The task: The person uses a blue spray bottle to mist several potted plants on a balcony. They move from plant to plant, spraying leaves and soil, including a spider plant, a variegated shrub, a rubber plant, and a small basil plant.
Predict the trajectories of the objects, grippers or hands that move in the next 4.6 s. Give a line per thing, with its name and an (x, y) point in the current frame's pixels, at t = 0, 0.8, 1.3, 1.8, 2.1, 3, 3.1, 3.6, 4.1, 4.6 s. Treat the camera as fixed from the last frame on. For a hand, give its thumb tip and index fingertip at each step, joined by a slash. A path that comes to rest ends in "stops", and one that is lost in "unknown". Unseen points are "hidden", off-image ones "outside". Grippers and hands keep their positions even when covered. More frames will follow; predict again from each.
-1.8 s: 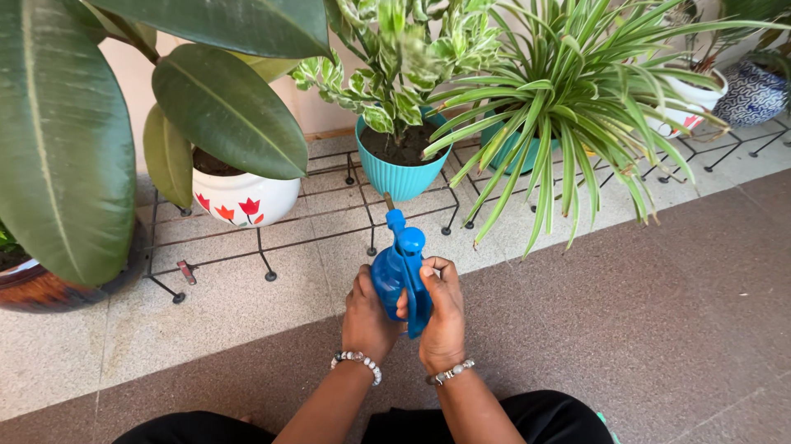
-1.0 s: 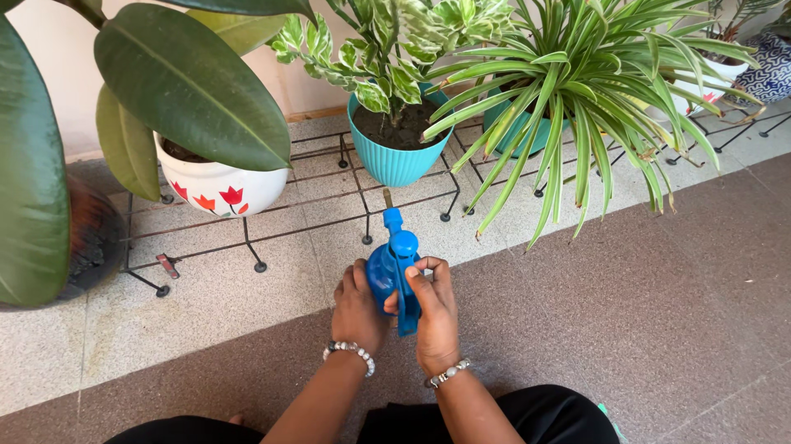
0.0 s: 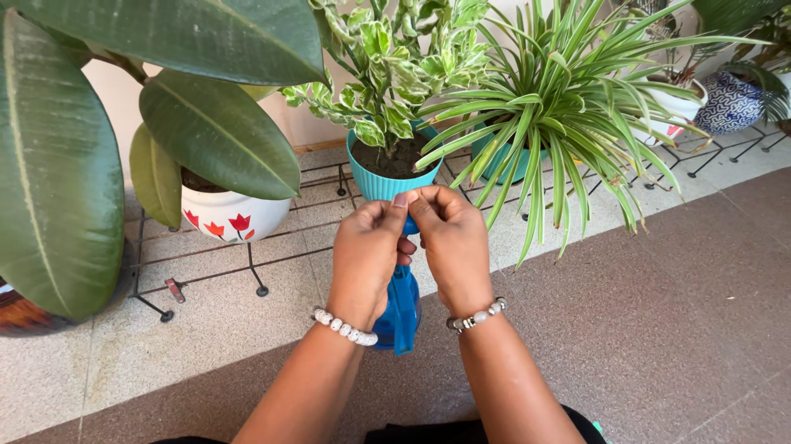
left hand: (402, 200)/(409, 223) (399, 226)/(405, 242) (400, 234)/(402, 254) (401, 205)/(410, 223) (401, 219)/(405, 237) (407, 173)/(412, 198) (405, 188)/(410, 210) (399, 237)/(402, 248) (406, 212)/(404, 236) (406, 202)/(408, 222)
right hand: (414, 199)/(406, 205) (407, 226)/(407, 241) (404, 240)/(399, 246) (412, 206)/(412, 224) (410, 220)/(410, 238) (411, 175)/(410, 194) (412, 191)/(412, 210) (404, 238)/(402, 252) (409, 218)/(411, 232) (412, 202)/(414, 222)

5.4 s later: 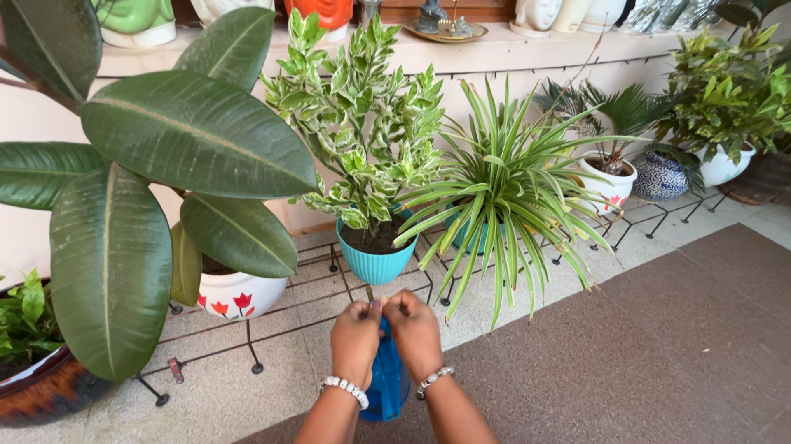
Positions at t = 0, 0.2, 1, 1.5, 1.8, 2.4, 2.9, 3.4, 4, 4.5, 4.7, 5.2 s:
blue pump spray bottle: (387, 366) (385, 364) (390, 364) (390, 362) (388, 363) (391, 362) (392, 364) (389, 363) (379, 359) (278, 344) (266, 351) (269, 351)
left hand: (381, 299)/(384, 317) (384, 251)/(385, 273) (386, 292)/(391, 303) (385, 303)/(387, 318) (389, 246)/(388, 269) (387, 276)/(391, 294) (386, 307)/(385, 324) (386, 326)/(367, 343) (372, 331)/(366, 336) (267, 300)/(264, 311) (254, 302)/(257, 320) (258, 298)/(262, 308)
right hand: (382, 299)/(384, 311) (393, 253)/(394, 266) (391, 293)/(390, 305) (388, 308)/(390, 315) (396, 249)/(396, 263) (393, 279)/(392, 290) (389, 310)/(389, 320) (409, 332)/(410, 333) (382, 327)/(374, 312) (276, 297)/(262, 283) (263, 302)/(254, 288) (264, 297)/(262, 283)

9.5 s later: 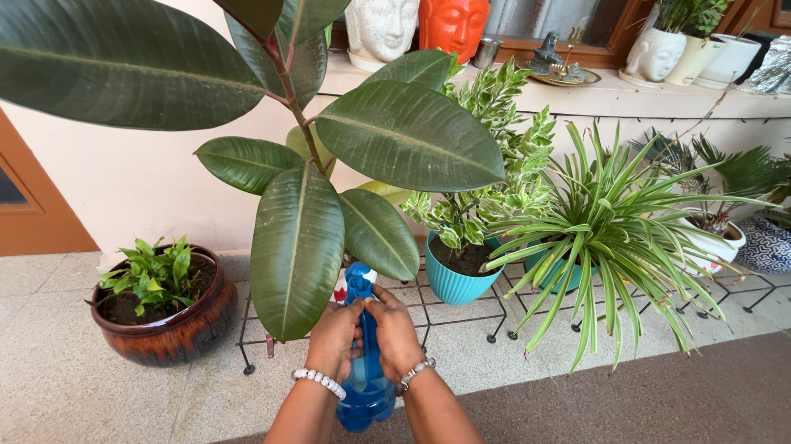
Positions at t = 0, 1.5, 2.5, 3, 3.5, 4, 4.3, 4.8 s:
blue pump spray bottle: (367, 358) (375, 358) (453, 378) (448, 382) (452, 379) (427, 397) (341, 411) outside
left hand: (361, 297)/(355, 312) (372, 306)/(364, 316) (465, 377)/(444, 359) (452, 382)/(439, 352) (481, 370)/(448, 331) (459, 365)/(435, 342) (367, 352)/(350, 333) (158, 368)/(150, 413)
right hand: (367, 301)/(365, 286) (379, 303)/(370, 294) (475, 353)/(463, 348) (451, 358)/(457, 343) (446, 358)/(456, 336) (429, 358)/(420, 348) (344, 362)/(336, 348) (164, 376)/(150, 369)

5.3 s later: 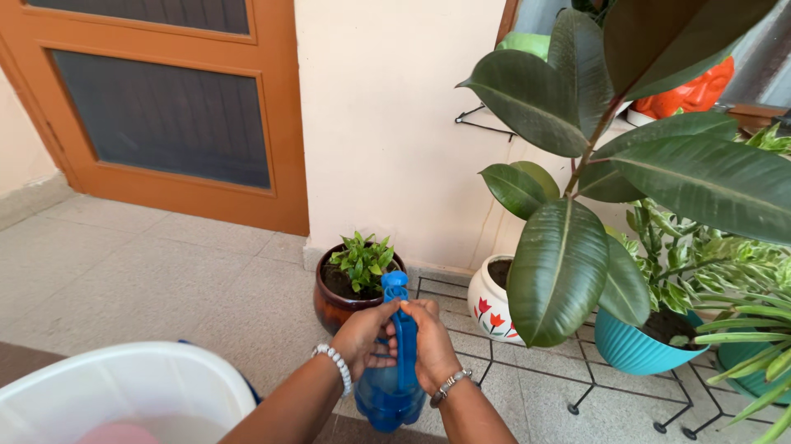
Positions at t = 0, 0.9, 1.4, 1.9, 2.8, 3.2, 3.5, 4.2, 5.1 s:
blue pump spray bottle: (394, 359) (369, 347) (368, 347) (366, 343) stops
left hand: (397, 301)/(388, 330) (374, 296)/(371, 312) (372, 297)/(366, 311) (368, 288)/(362, 303) (366, 288)/(359, 302) (366, 289)/(360, 303) (365, 290)/(361, 303) (366, 292)/(359, 305) (361, 294)/(356, 307)
right hand: (406, 303)/(405, 308) (379, 297)/(376, 298) (377, 299)/(375, 298) (373, 290)/(372, 289) (371, 289)/(370, 288) (372, 290)/(370, 289) (371, 291)/(370, 291) (371, 292)/(370, 292) (365, 297)/(364, 296)

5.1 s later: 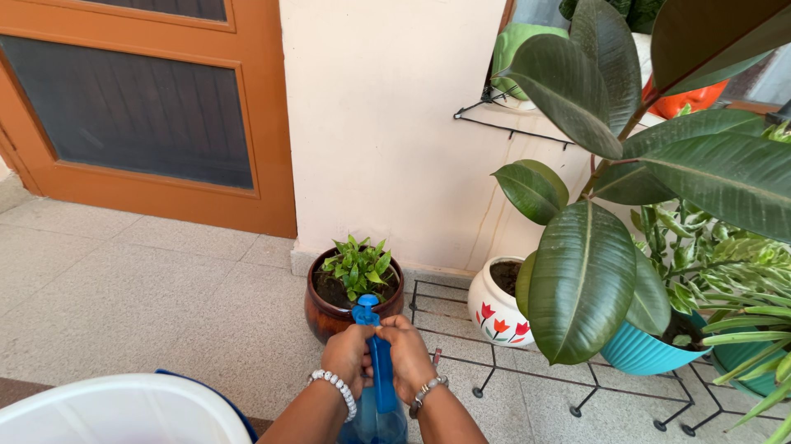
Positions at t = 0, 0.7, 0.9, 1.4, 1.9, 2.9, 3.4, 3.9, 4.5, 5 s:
right hand: (378, 329)/(376, 327) (362, 319)/(363, 319) stops

